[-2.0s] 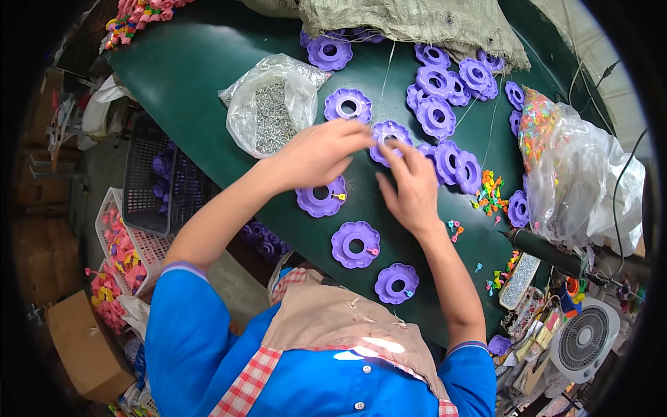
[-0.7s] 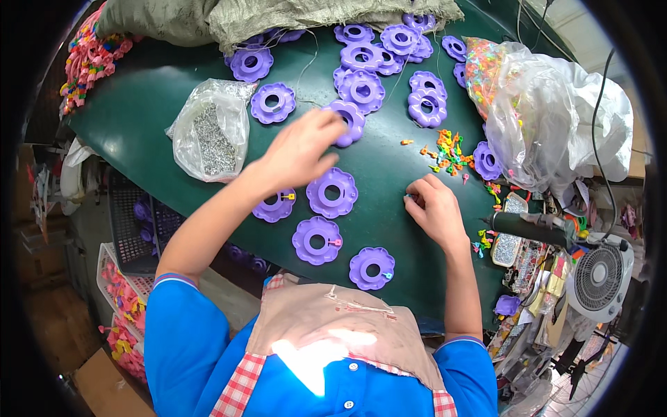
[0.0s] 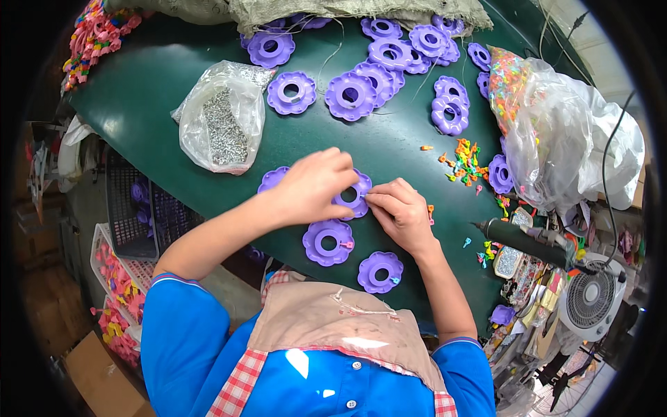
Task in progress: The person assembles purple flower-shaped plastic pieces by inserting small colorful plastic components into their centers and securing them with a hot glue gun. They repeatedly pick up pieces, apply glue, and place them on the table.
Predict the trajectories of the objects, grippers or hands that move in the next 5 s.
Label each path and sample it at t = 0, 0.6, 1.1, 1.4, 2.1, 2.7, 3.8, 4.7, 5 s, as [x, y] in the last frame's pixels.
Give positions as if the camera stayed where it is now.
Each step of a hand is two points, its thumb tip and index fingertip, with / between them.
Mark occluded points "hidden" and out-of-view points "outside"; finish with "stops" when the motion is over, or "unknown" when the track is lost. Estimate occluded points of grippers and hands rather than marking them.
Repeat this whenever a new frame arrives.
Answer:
purple plastic flower piece: [349, 194] [359, 226] stops
purple plastic flower piece: [350, 96] [350, 96] [334, 142] [333, 148] [324, 191] stops
purple plastic flower piece: [292, 93] [292, 93] [292, 93] [292, 93] [292, 93] [310, 132] [304, 141] stops
purple plastic flower piece: [373, 82] [373, 82] [373, 82] [373, 82] [373, 82] [373, 82] [381, 150] [368, 162] [368, 162]
purple plastic flower piece: hidden hidden hidden hidden hidden [387, 78] [387, 78] [391, 80] [387, 50]
small blue plastic pin: [366, 197] [375, 236] stops
small pink plastic pin: hidden hidden [377, 160] [349, 156] [340, 201] stops
small orange plastic pin: [430, 210] [430, 210] [430, 210] [430, 210] [430, 210] [330, 142] hidden [319, 152] [319, 152]
small orange plastic pin: [426, 148] [426, 148] [426, 148] [426, 148] [426, 148] [426, 148] [422, 168] [389, 171] [389, 171]
left hand: [347, 207]/[354, 177] [361, 185]/[371, 158] [335, 169]/[341, 126] [333, 171]/[331, 138] [310, 146]/[306, 125] [315, 149]/[306, 123] [393, 149]/[376, 124] [394, 94]/[377, 70] [391, 56]/[380, 41]
right hand: [372, 205]/[371, 195] [409, 190]/[412, 180] [382, 160]/[378, 156] [353, 157]/[352, 157] [437, 201]/[445, 197] [338, 147]/[336, 141] [422, 172]/[422, 164] [411, 231]/[419, 215] [423, 226]/[421, 218]

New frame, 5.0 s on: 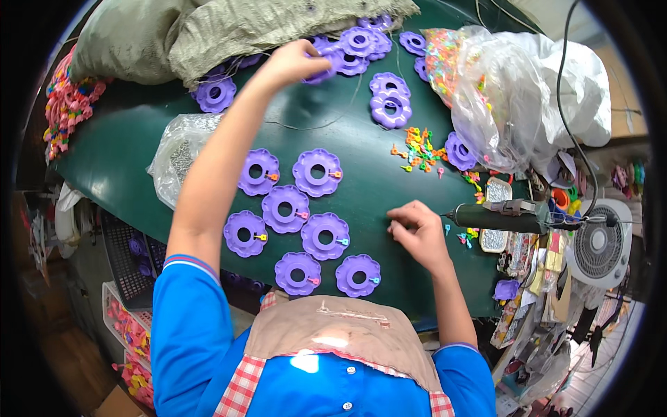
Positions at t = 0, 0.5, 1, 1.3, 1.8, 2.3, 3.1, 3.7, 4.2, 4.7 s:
purple plastic flower piece: [318, 67] [371, 196] [371, 205] [368, 216] stops
purple plastic flower piece: [391, 108] [391, 108] [391, 108] [392, 109] [360, 140] [358, 149] [354, 168] stops
purple plastic flower piece: [326, 52] [326, 52] [326, 52] [326, 52] [326, 52] [326, 52] [309, 99] [297, 128] [294, 135] [287, 139]
small pink plastic pin: [387, 221] [401, 208] [384, 210] [384, 226] stops
small yellow plastic pin: hidden hidden [407, 169] [405, 164] [397, 144] [369, 154] [370, 179] stops
small orange plastic pin: hidden hidden hidden hidden hidden hidden [390, 127] [312, 140] [303, 139] [304, 143]
left hand: [326, 71]/[315, 59] [359, 205]/[379, 188] [364, 219]/[376, 201] [392, 124]/[407, 113] [356, 121]/[360, 95] [352, 159]/[367, 142] [308, 88]/[315, 67] [299, 141]/[292, 119] [302, 145]/[299, 121] [237, 162]/[224, 154]
right hand: [394, 223]/[390, 216] [402, 210]/[401, 205] [396, 217]/[394, 202] [410, 173]/[413, 164] [400, 154]/[399, 143] [377, 167]/[375, 159] [392, 132]/[391, 124] [321, 145]/[318, 140] [314, 146]/[312, 140] [403, 203]/[405, 190]

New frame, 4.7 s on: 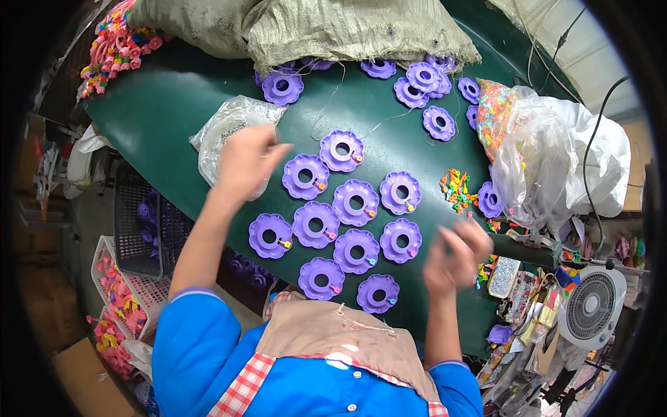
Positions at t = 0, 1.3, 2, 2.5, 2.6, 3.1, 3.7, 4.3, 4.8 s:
electric screwdriver: [518, 248] [429, 270] [404, 271] [407, 268] [404, 268] [401, 208] [405, 174] [445, 176] [438, 146]
left hand: [286, 158]/[274, 147] [346, 268]/[332, 261] [324, 266]/[314, 256] [323, 268]/[314, 256] [324, 272]/[315, 257] [311, 206]/[299, 202] [327, 207]/[321, 195] [353, 188]/[342, 182] [360, 173]/[357, 164]
right hand: [437, 235]/[443, 224] [396, 277]/[423, 241] [356, 281]/[389, 240] [364, 278]/[394, 235] [359, 283]/[391, 239] [337, 199]/[366, 163] [352, 172]/[380, 139] [390, 155]/[425, 127] [387, 133]/[412, 110]

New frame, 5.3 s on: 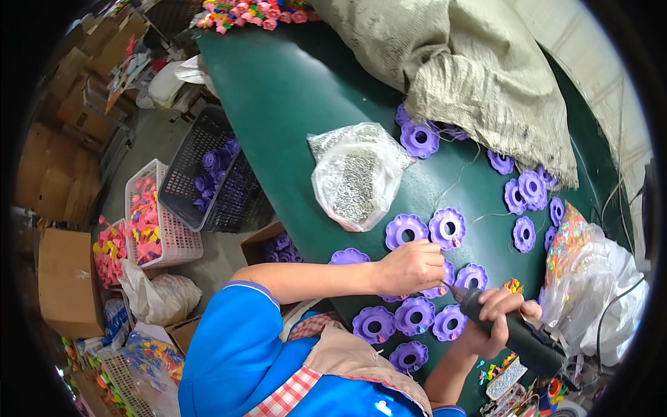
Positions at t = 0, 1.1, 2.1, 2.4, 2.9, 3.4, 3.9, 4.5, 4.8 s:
electric screwdriver: [511, 330] [494, 351] [505, 357] [501, 365] [501, 381] [502, 383] [515, 367] [518, 338] [524, 353]
left hand: [439, 290]/[433, 282] [366, 186]/[368, 178] [355, 175]/[355, 167] [342, 169]/[342, 164] [428, 307]/[432, 306] [424, 314]/[430, 311] [451, 309]/[453, 303] [464, 301]/[465, 294] [473, 296]/[473, 291]
right hand: [499, 317]/[529, 302] [473, 320]/[503, 318] [491, 335]/[521, 326] [484, 343]/[516, 333] [482, 370]/[516, 359] [485, 376]/[518, 364] [502, 334]/[530, 337] [502, 308]/[526, 307] [515, 323]/[540, 325]

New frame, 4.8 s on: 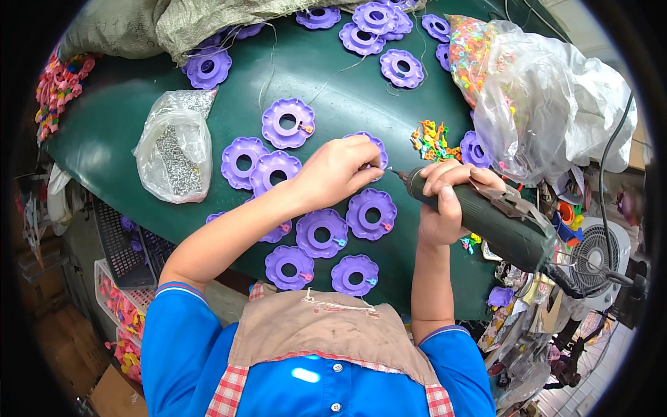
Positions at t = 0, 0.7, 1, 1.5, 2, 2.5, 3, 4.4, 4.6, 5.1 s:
electric screwdriver: [484, 215] [491, 260] [494, 259] [467, 212] [495, 255] [474, 281] [479, 270] [458, 282] [455, 302] [433, 302]
left hand: [378, 173]/[374, 167] [372, 196]/[371, 189] [370, 210]/[367, 201] [379, 172]/[374, 162] [381, 215]/[379, 204] [380, 215]/[383, 207] [385, 194]/[378, 183] [350, 234]/[348, 222] [345, 247]/[342, 239] [326, 239]/[327, 228]
right hand: [440, 181]/[483, 165] [463, 238]/[509, 212] [466, 242]/[510, 209] [415, 180]/[455, 169] [463, 238]/[501, 207] [429, 254]/[465, 240] [436, 248]/[471, 229] [421, 265]/[465, 232] [408, 289]/[452, 258] [373, 279]/[408, 263]

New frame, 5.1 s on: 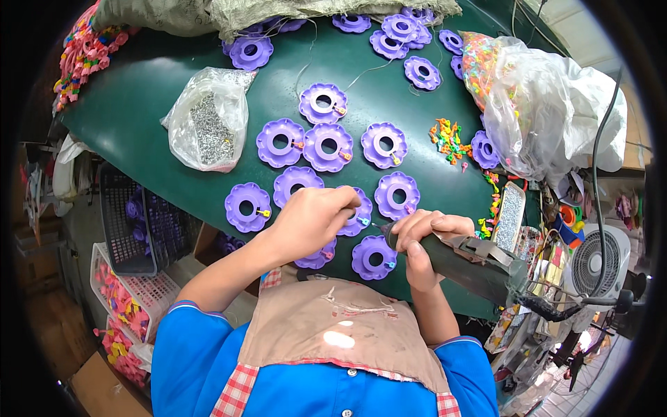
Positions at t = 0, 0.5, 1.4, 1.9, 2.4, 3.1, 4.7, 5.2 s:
electric screwdriver: [461, 261] [457, 233] [429, 252] [402, 225] [398, 196] [339, 230] [406, 291] [420, 274]
small blue plastic pin: [364, 221] [363, 224] [351, 228] stops
left hand: [351, 215]/[353, 204] [361, 220]/[366, 206] [219, 144]/[211, 142] [259, 164]/[255, 160] [313, 210]/[314, 200] [251, 217]/[243, 210] [318, 254]/[313, 246] [334, 255]/[343, 242]
right hand: [403, 242]/[437, 222] [402, 224]/[434, 201] [369, 238]/[406, 207] [341, 214]/[376, 181] [344, 197]/[371, 157] [280, 225]/[296, 188] [347, 284]/[377, 253] [367, 269]/[391, 238]

